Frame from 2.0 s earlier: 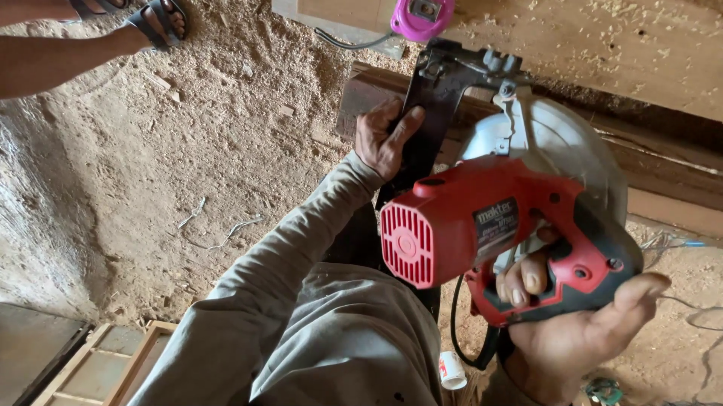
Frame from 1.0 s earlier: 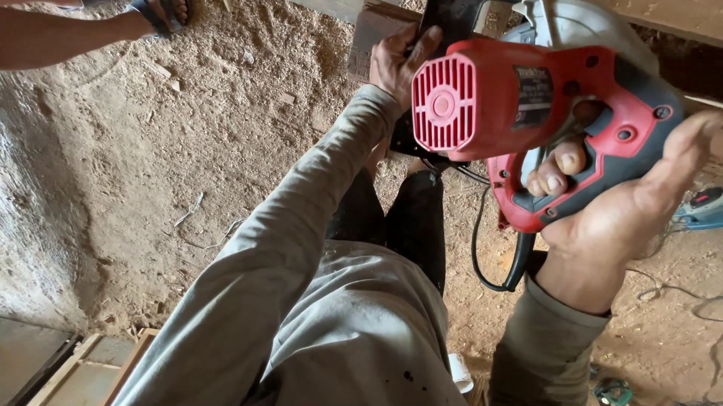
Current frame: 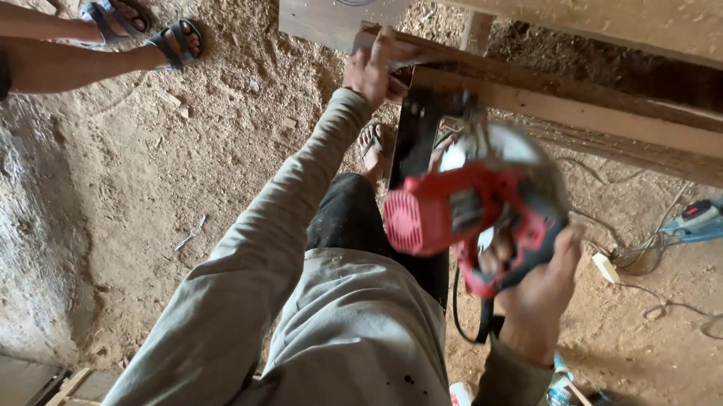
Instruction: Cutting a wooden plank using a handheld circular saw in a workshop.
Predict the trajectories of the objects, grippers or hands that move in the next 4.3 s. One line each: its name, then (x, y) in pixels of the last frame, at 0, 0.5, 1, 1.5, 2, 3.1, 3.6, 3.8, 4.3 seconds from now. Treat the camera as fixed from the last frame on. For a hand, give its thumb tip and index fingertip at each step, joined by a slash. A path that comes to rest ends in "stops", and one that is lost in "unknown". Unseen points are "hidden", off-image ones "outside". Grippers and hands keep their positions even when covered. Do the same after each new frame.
red circular saw: (480, 203) (562, 295) (576, 305) (582, 282) (587, 283) (583, 279) (497, 194) (480, 171) (477, 155)
narrow reddish wooden plank: (587, 115) (603, 117) outside (615, 107) (619, 126) (594, 122) stops
left hand: (391, 53)/(384, 19) (670, 135)/(694, 117) outside (554, 79)/(518, 72) (633, 105)/(566, 141) (555, 171)/(578, 139) (407, 63)/(425, 60) (401, 86)/(404, 57) (408, 82)/(414, 61)
right hand: (582, 227)/(511, 222) (613, 316)/(577, 319) (653, 325)/(609, 311) (657, 292)/(615, 294) (650, 281)/(610, 275) (645, 300)/(614, 304) (613, 250)/(523, 224) (591, 210)/(511, 180) (598, 195)/(513, 207)

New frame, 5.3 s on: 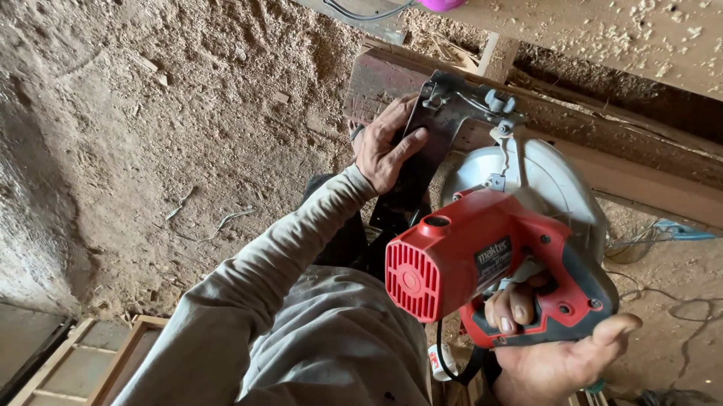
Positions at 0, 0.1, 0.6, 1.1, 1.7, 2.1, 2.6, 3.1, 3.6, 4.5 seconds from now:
red circular saw: (497, 237) (497, 236) (499, 232) (500, 230) (501, 228) (503, 226) (506, 222) (509, 220) (511, 218) (518, 213)
left hand: (422, 131)/(430, 98) (421, 131)/(430, 99) (423, 128)/(428, 102) (423, 126)/(429, 99) (424, 123)/(430, 100) (425, 121)/(430, 101) (426, 116)/(431, 99) (428, 113)/(430, 102) (429, 111)/(428, 106) (430, 107)/(426, 113)
right hand: (633, 324)/(525, 321) (634, 325)/(526, 319) (640, 320)/(528, 318) (641, 322)/(530, 310) (644, 319)/(531, 322) (648, 315)/(535, 315) (652, 321)/(537, 317) (659, 312)/(540, 316) (664, 307)/(543, 312) (680, 303)/(554, 310)

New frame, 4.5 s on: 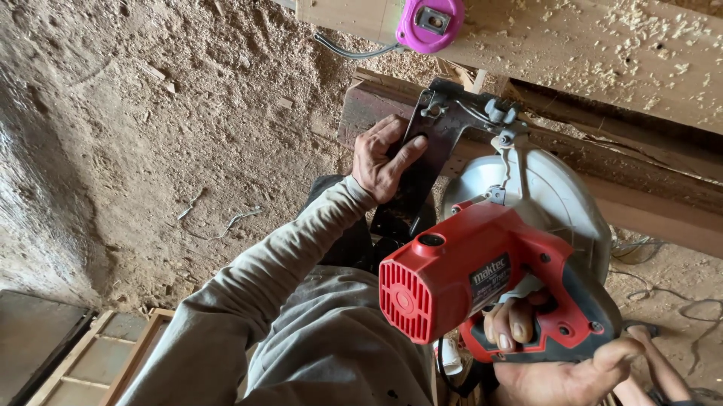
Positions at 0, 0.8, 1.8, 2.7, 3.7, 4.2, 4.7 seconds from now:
red circular saw: (497, 248) (504, 241) (513, 233) (521, 221) (518, 207) (441, 327) (483, 338)
narrow reddish wooden plank: (630, 209) (630, 209) (630, 209) (630, 209) (630, 209) (630, 209) (611, 209)
left hand: (418, 139)/(415, 142) (424, 129)/(394, 150) (419, 132)/(392, 149) (427, 119)/(417, 89) (437, 95)/(428, 89) (428, 134)/(440, 114) (559, 175)/(601, 154)
right hand: (635, 350)/(528, 342) (653, 343)/(537, 337) (668, 331)/(550, 315) (665, 356)/(556, 303) (618, 302)/(562, 268) (522, 374)/(468, 353) (529, 364)/(495, 344)

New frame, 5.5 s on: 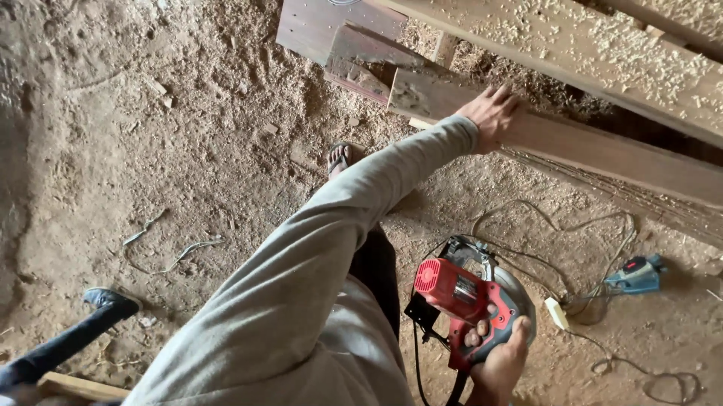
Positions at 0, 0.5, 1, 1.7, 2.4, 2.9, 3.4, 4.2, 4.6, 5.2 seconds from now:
red circular saw: (474, 299) (478, 303) (481, 292) (427, 155) (428, 147) (430, 141) (429, 137) (431, 130) stops
narrow reddish wooden plank: (565, 141) (564, 118) (555, 149) (535, 137) stops
left hand: (507, 130)/(528, 103) (522, 116)/(541, 87) (501, 132)/(522, 111) (379, 66)/(395, 68) (377, 89)/(386, 68) (378, 80)/(387, 67) (376, 84)/(384, 67) (379, 73)/(388, 62) stops
right hand: (527, 318)/(488, 310) (535, 322)/(492, 315) (536, 309)/(498, 300) (511, 188)/(453, 151) (517, 159)/(453, 142) (524, 167)/(454, 173) (524, 150)/(456, 157) (528, 149)/(461, 153) (528, 144)/(462, 140) (533, 141)/(461, 144)

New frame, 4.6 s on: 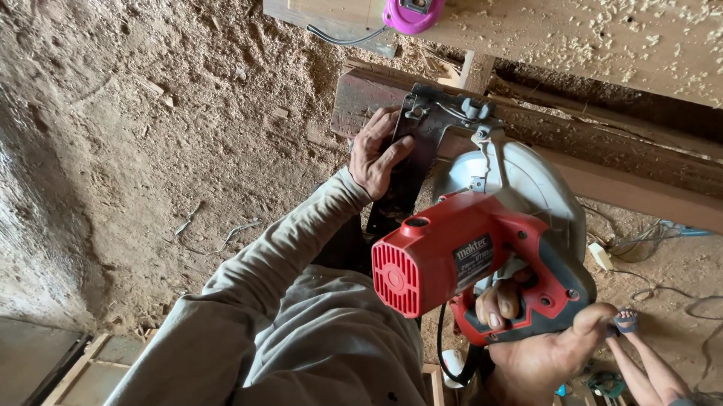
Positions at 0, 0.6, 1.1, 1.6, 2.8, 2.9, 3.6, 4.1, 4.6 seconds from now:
red circular saw: (480, 232) (481, 232) (480, 232) (481, 230) (481, 227) (481, 227) (484, 226) (485, 224) (489, 217)
left hand: (408, 137)/(415, 112) (408, 136)/(416, 112) (407, 134)/(414, 113) (407, 133)/(415, 115) (402, 144)/(409, 116) (403, 144)/(410, 116) (404, 140)/(412, 122) (406, 137)/(409, 127) (408, 132)/(398, 138)
right hand: (607, 310)/(519, 256) (614, 309)/(517, 266) (610, 306)/(517, 260) (613, 306)/(512, 278) (617, 304)/(516, 276) (616, 304)/(516, 279) (616, 308)/(518, 281) (621, 304)/(515, 280) (627, 299)/(522, 289)

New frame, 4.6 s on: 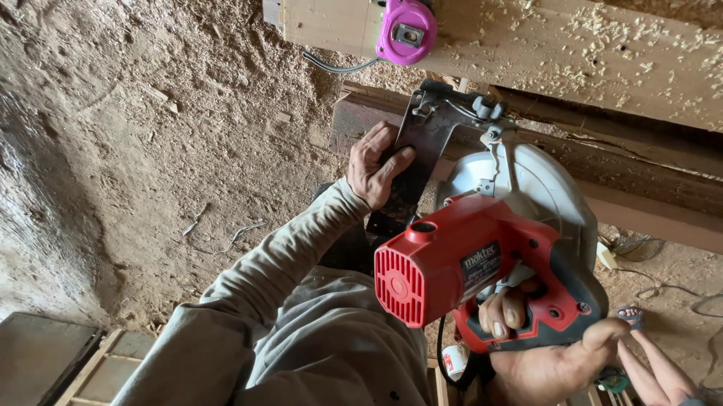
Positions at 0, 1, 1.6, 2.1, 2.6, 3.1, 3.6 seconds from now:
red circular saw: (488, 237) (511, 223) (522, 208) (526, 203) (519, 212) (460, 300) (562, 369)
left hand: (408, 149)/(399, 153) (414, 128)/(392, 140) (413, 111)/(422, 116) (423, 97)/(412, 97) (423, 98)/(421, 95) (383, 110)/(403, 99) (555, 185)/(586, 150)
right hand: (623, 325)/(519, 309) (658, 317)/(547, 241) (626, 307)/(560, 248) (626, 300)/(563, 251) (616, 331)/(546, 270) (566, 347)/(508, 325) (619, 399)/(589, 383)

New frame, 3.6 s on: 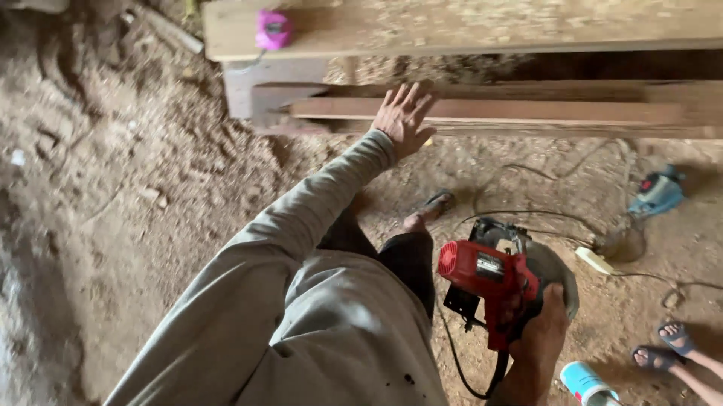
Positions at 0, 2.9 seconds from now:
red circular saw: (503, 282) (686, 281)
narrow reddish wooden plank: (486, 111) outside
left hand: (431, 130)/(434, 94) (564, 55)/outside
right hand: (560, 287)/(533, 287) outside

